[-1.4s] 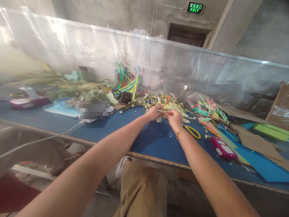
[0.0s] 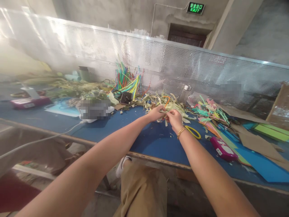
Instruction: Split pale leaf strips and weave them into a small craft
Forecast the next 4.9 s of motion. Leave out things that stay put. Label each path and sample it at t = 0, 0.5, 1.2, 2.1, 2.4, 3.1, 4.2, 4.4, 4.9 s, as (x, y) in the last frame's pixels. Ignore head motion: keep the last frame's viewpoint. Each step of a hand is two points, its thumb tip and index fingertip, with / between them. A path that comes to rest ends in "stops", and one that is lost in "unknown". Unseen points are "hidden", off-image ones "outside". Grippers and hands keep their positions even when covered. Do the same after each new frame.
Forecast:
right hand: (166, 113)/(168, 114) (166, 113)/(168, 114) (165, 115)/(166, 115) (165, 114)/(165, 115) (165, 113)/(165, 115) (173, 111)/(172, 114) (169, 109)/(170, 110) (169, 109)/(170, 111) (165, 112)/(165, 113)

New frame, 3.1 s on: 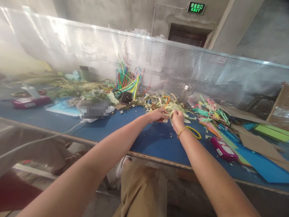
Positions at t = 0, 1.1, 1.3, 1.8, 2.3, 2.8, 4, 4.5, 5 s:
pale woven leaf strips: (169, 115) (166, 113) (166, 113) (165, 111) (164, 112) (164, 112) (165, 110) (168, 109) (165, 112)
left hand: (171, 118)/(168, 116) (170, 117)/(167, 115) (169, 117)/(167, 114) (168, 114)/(163, 111) (164, 116)/(162, 113) (165, 116)/(163, 113) (167, 115)/(164, 109) (167, 114)/(166, 109) (166, 108)/(166, 107)
right hand: (173, 111)/(172, 114) (169, 109)/(171, 110) (170, 109)/(170, 111) (165, 112)/(165, 113) (168, 116)/(164, 113) (167, 117)/(163, 114) (168, 111)/(168, 111) stops

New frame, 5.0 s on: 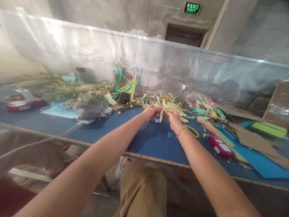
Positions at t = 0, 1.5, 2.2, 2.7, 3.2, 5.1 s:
clear glass tea bottle: (182, 96) (182, 96) (182, 96) (182, 96) (182, 96) (196, 83)
silver metal bottle lid: (185, 87) (185, 87) (185, 87) (185, 87) (185, 87) (206, 63)
left hand: (164, 108)/(164, 106) (165, 114)/(164, 112) (166, 113)/(164, 115) unknown
right hand: (164, 109)/(166, 110) (169, 108)/(170, 112) (164, 109)/(164, 109) (166, 108)/(166, 109) (167, 108)/(167, 108) (191, 81)/(196, 81)

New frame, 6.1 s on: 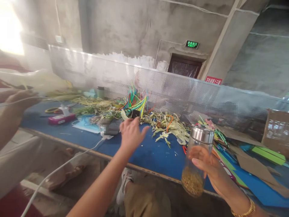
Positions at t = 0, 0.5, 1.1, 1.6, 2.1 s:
clear glass tea bottle: (196, 166) (192, 183) (199, 183) (215, 184) (248, 186)
silver metal bottle lid: (202, 134) (196, 149) (188, 136) (164, 142) (162, 146)
left hand: (147, 127)/(140, 119) (207, 161)/(199, 137) (202, 147)/(188, 130) (172, 148)/(165, 140) (168, 149)/(162, 140)
right hand: (193, 160)/(191, 152) (191, 181)/(185, 163) (193, 188)/(191, 171) unknown

